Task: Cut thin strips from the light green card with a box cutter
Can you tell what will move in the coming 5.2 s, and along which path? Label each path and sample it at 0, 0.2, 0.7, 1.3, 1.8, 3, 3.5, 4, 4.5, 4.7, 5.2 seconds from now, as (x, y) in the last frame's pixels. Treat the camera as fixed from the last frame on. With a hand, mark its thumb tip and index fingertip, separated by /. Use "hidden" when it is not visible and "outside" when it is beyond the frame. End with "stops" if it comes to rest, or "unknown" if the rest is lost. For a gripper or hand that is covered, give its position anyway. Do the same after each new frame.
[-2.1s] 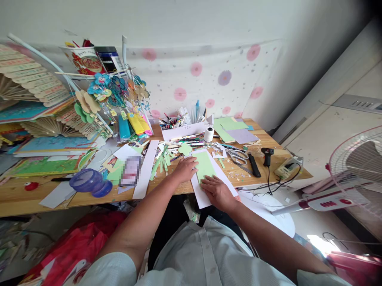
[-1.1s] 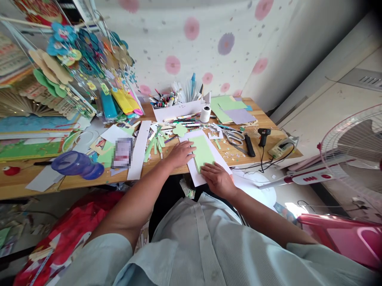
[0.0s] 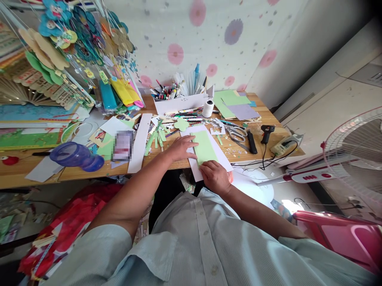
right hand: (202, 169)/(197, 169) (202, 170)/(197, 169) (202, 170)/(197, 170) (201, 170)/(196, 171) (201, 170)/(196, 170) (202, 150)/(200, 150) (195, 137)/(196, 138) stops

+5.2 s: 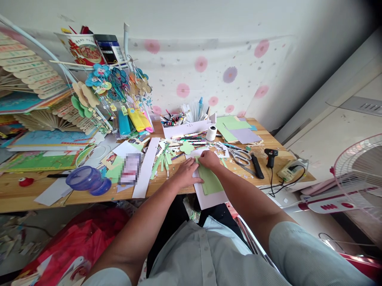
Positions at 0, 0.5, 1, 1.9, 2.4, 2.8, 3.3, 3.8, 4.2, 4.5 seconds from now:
black box cutter: (257, 165) (257, 165) (257, 165) (257, 165) (257, 165) (258, 166) (260, 160) (211, 166) (204, 167) (204, 167)
right hand: (200, 160)/(201, 159) (200, 159)/(201, 158) (203, 164)/(202, 163) (213, 196)/(212, 197) (252, 172)/(251, 172) (254, 168)/(256, 164) (257, 162)/(261, 155) (211, 171)/(211, 160) (203, 171)/(204, 161) (203, 172)/(204, 161)

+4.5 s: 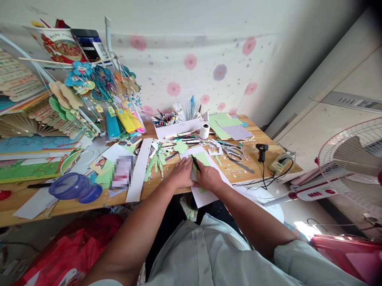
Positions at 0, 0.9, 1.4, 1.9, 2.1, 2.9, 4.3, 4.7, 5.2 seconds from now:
black box cutter: (198, 166) (198, 167) (197, 167) (200, 174) (202, 179) (214, 209) (251, 161) stops
right hand: (198, 171)/(198, 160) (198, 172)/(198, 161) (198, 171)/(198, 160) (200, 178)/(200, 166) (203, 185)/(203, 172) (218, 223)/(214, 201) (211, 168)/(212, 170) (210, 168)/(214, 168) (207, 166)/(213, 165)

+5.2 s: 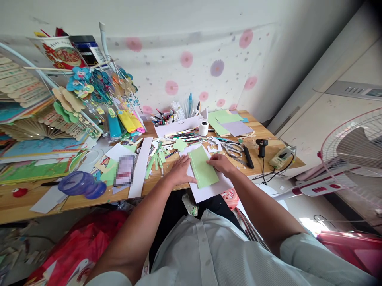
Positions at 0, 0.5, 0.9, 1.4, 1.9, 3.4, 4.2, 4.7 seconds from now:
light green card: (204, 167) (204, 164) (205, 162) (210, 161) (209, 158) (206, 160) stops
narrow dark green straightedge: (194, 169) (194, 167) (192, 168) (192, 168) (192, 158) stops
left hand: (196, 182)/(192, 158) (196, 178)/(192, 158) (194, 165)/(194, 156) (195, 166)/(196, 160) (203, 165)/(196, 153) (197, 162)/(197, 162) (196, 165)/(198, 164) (197, 168)/(197, 167)
right hand: (205, 162)/(211, 162) (206, 162)/(208, 159) (208, 162)/(210, 159) (214, 160)/(215, 158) (214, 157)/(216, 155) (211, 160)/(212, 159) stops

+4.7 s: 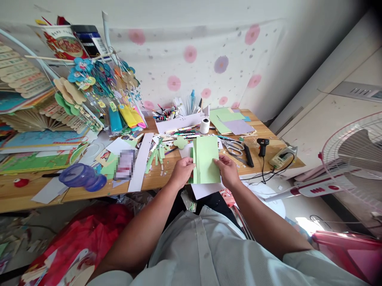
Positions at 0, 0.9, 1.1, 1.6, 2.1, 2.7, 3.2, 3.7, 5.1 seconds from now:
light green card: (208, 160) (209, 161) (209, 161) (210, 160) (211, 161) (215, 171) (215, 173) (216, 173) (212, 171)
right hand: (213, 159)/(215, 158) (207, 164)/(207, 161) (207, 164)/(207, 161) (208, 162)/(207, 159) (215, 157)/(209, 154) (219, 146)/(222, 150) (219, 149)/(225, 153) (220, 149)/(225, 154) (222, 151)/(226, 155)

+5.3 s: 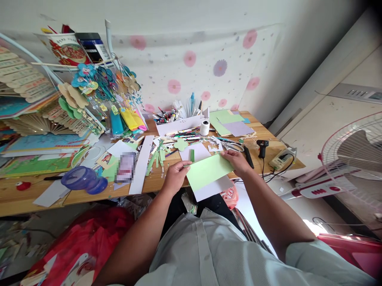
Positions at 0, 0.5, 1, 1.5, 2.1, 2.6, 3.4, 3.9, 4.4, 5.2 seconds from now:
light green card: (209, 171) (203, 173) (202, 173) (200, 176) (200, 174) (201, 179) stops
black box cutter: (248, 156) (247, 151) (222, 165) (203, 172) (215, 171) (218, 173) (206, 174) stops
thin light green strip: hidden hidden hidden hidden hidden (195, 159) (208, 155) stops
left hand: (191, 166)/(192, 163) (185, 164)/(185, 162) (182, 164)/(184, 162) (182, 164)/(186, 162) (181, 165)/(185, 162) (179, 161)/(180, 160) (188, 164)/(185, 167) (191, 166)/(190, 167) stops
right hand: (220, 152)/(224, 157) (244, 155)/(246, 150) (222, 169)/(218, 161) (207, 178)/(200, 169) (219, 176)/(213, 168) (218, 177)/(216, 169) (208, 180)/(207, 172) stops

